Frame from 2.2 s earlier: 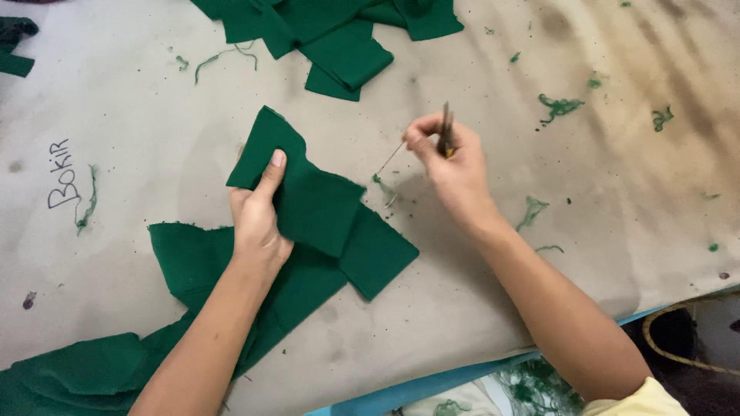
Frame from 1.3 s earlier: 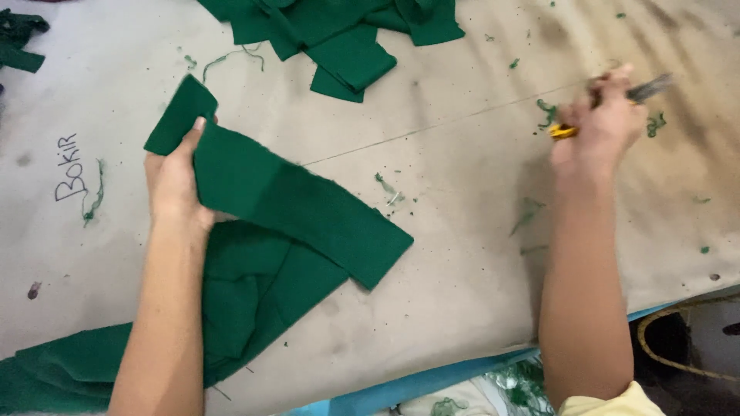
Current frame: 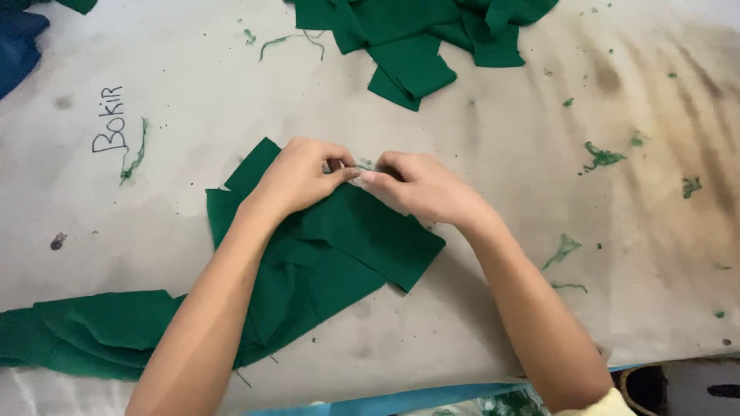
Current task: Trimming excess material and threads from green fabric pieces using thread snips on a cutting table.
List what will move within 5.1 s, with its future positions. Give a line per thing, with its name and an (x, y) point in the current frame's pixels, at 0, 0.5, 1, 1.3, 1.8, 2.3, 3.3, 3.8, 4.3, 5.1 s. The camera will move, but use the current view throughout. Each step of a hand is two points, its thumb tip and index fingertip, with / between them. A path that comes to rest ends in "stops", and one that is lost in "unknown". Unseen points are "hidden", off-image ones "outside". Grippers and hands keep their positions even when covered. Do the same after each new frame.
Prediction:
yellow thread snips: (382, 172) (386, 185) (383, 181) (375, 176) (361, 165) (405, 143) (435, 172) (488, 4) (462, 100) (436, 200)
green fabric strip: (353, 217) (352, 220) (354, 217) (353, 215) (354, 211) (358, 214) (372, 185) (487, 171) hidden hidden
long green fabric garment: (260, 295) (260, 295) (260, 295) (260, 295) (260, 295) (260, 295) (260, 295) (260, 295) (260, 295) (230, 304)
left hand: (351, 170)/(353, 176) (356, 164)/(362, 168) (355, 158)/(363, 162) (353, 144)/(362, 143) (352, 145)/(360, 141) (343, 130)/(348, 105) (330, 160)/(327, 173) (269, 155)/(281, 160) (294, 158)/(298, 141) (248, 153)/(251, 140)
right hand: (370, 175)/(377, 184) (378, 187)/(380, 200) (376, 183)/(378, 196) (362, 177)/(363, 187) (352, 169)/(352, 181) (395, 148)/(397, 155) (408, 178)/(431, 193) (476, 32)/(467, 23) (421, 197)/(385, 169) (424, 200)/(420, 184)

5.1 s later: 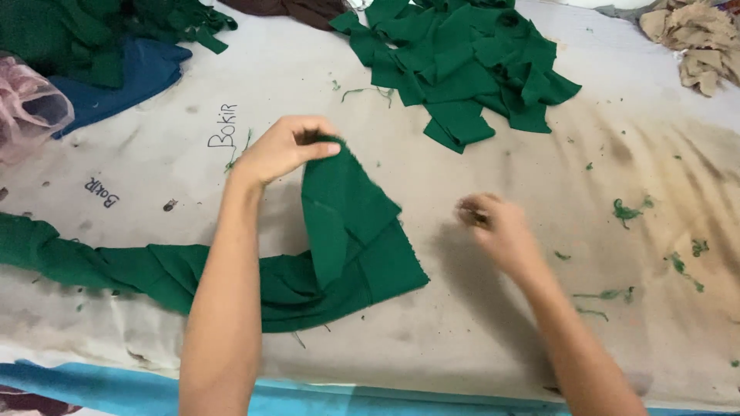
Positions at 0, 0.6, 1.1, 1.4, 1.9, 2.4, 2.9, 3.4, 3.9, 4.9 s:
yellow thread snips: (475, 216) (440, 188) (468, 181) (468, 181) (459, 186) (450, 197) (440, 202) (441, 201) (445, 198) (455, 196)
long green fabric garment: (295, 275) (306, 275) (317, 278) (324, 282) (325, 280) (327, 287) (330, 286) (330, 286) (329, 286) (335, 278)
left hand: (340, 155)/(343, 147) (391, 194)/(394, 161) (407, 200)/(415, 192) (413, 210)/(420, 203) (420, 200)/(426, 204) (414, 196)/(423, 199) (416, 200)/(423, 205) (416, 201)/(422, 205) (412, 200)/(419, 203) (423, 196)/(419, 194)
right hand: (465, 216)/(462, 204) (417, 193)/(421, 174) (435, 178)/(428, 166) (422, 190)/(420, 189) (459, 198)/(462, 182) (445, 203)/(449, 207) (435, 204)/(429, 212) (436, 200)/(432, 214) (442, 196)/(438, 209) (428, 190)/(428, 197)

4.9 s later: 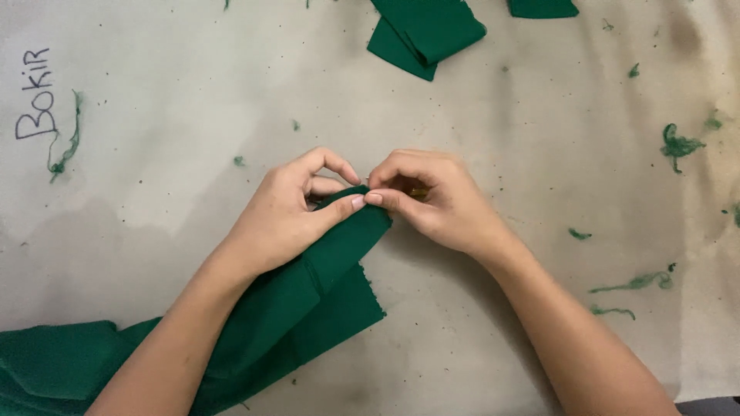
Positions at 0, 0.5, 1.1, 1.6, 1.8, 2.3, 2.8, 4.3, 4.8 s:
long green fabric garment: (254, 327) (258, 327) (256, 330) (249, 333) (237, 343) (229, 343) (234, 347) (169, 295) (209, 329)
left hand: (362, 196)/(358, 189) (359, 196)/(353, 192) (362, 199)/(353, 197) (353, 196)/(346, 194) (329, 181)/(322, 180) (328, 195)/(326, 174) (366, 256)/(371, 223) (14, 74)/outside (347, 300)/(363, 251)
right hand: (367, 192)/(370, 200) (377, 189)/(373, 191) (440, 124)/(438, 139) (540, 73)/(534, 86) (678, 30)/(661, 53) (460, 123)/(445, 83) (387, 190)/(421, 208) (330, 274)/(372, 253) (357, 281)/(384, 283)

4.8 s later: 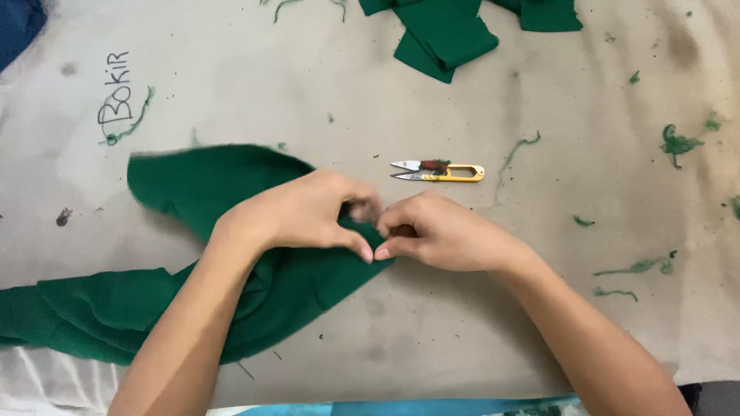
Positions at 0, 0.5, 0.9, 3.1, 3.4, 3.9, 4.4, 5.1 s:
long green fabric garment: (254, 277) (236, 278) (228, 276) (267, 272) (253, 276) (243, 270) (242, 269) (249, 278)
long green thread: hidden (373, 211) (419, 166) (370, 336) (418, 268) (406, 249) (390, 238) (408, 237)
left hand: (371, 259)/(385, 221) (325, 202)/(336, 199) (317, 199)/(306, 200) (346, 187)/(351, 169) (356, 181)/(361, 178) (407, 227)/(400, 215) (376, 208)/(369, 218) (314, 152)/(334, 140)
right hand: (379, 249)/(402, 250) (403, 201)/(413, 215) (487, 128)/(485, 140) outside (458, 184)/(426, 172) (426, 178)/(409, 182) (619, 103)/(610, 81) (445, 182)/(438, 185)

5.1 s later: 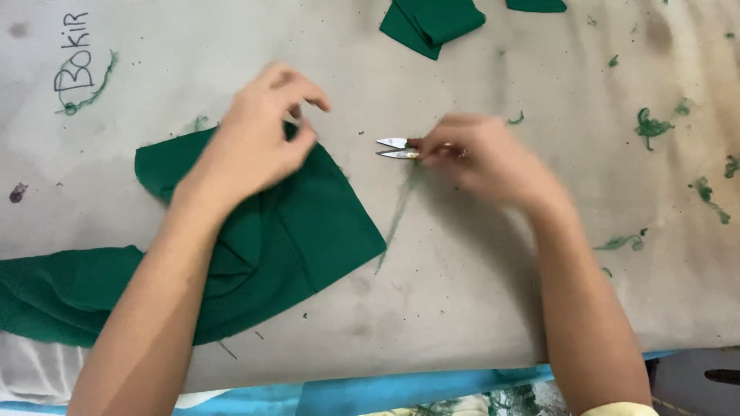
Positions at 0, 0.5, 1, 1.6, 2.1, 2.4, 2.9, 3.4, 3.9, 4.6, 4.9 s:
long green fabric garment: (237, 257) (237, 257) (234, 260) (232, 265) (236, 265) (244, 267) (244, 265) (239, 268) (246, 269) (235, 271) (239, 277)
long green thread: (399, 214) (619, 122) (614, 126) (605, 133) stops
left hand: (304, 123)/(325, 111) (256, 96)/(272, 82) (313, 142)/(310, 118) (315, 153)/(322, 143) (320, 164)/(331, 142) (338, 179)/(353, 147) (327, 170)/(337, 135) (331, 171)/(331, 144) (336, 175)/(336, 149) (315, 164)/(330, 125) (318, 188)/(327, 145)
right hand: (437, 159)/(430, 161) (707, 118)/(698, 99) (575, 71)/(580, 43) (355, 174)/(346, 177) (419, 116)/(418, 140) (353, 169)/(344, 156) (418, 112)/(410, 124) (427, 123)/(425, 93) (380, 157)/(376, 169) (448, 103)/(439, 108) (351, 189)/(346, 176)

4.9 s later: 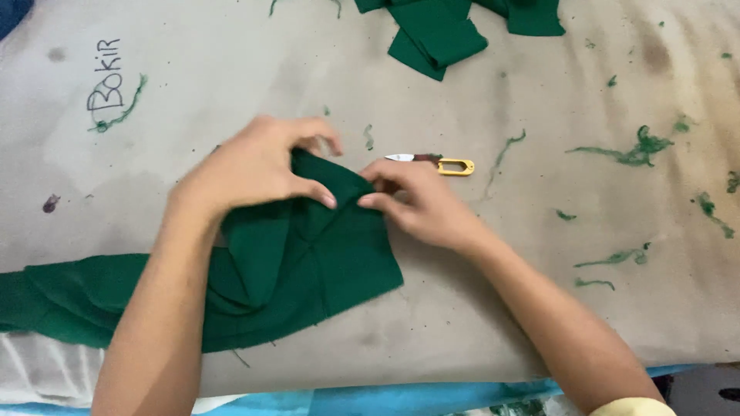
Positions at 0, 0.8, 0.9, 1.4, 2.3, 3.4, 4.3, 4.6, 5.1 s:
left hand: (329, 200)/(337, 160) (330, 187)/(342, 176) (333, 189)/(345, 179) (330, 179)/(338, 169) (357, 186)/(357, 180) (346, 189)/(349, 176) (331, 178)/(336, 164) (338, 185)/(345, 172) (330, 178)/(333, 166)
right hand: (359, 201)/(355, 189) (359, 197)/(352, 164) (361, 190)/(356, 181) (419, 133)/(418, 148) (385, 173)/(385, 188) (387, 166)/(396, 179) (429, 133)/(429, 148) (381, 176)/(385, 153) (450, 117)/(448, 138)

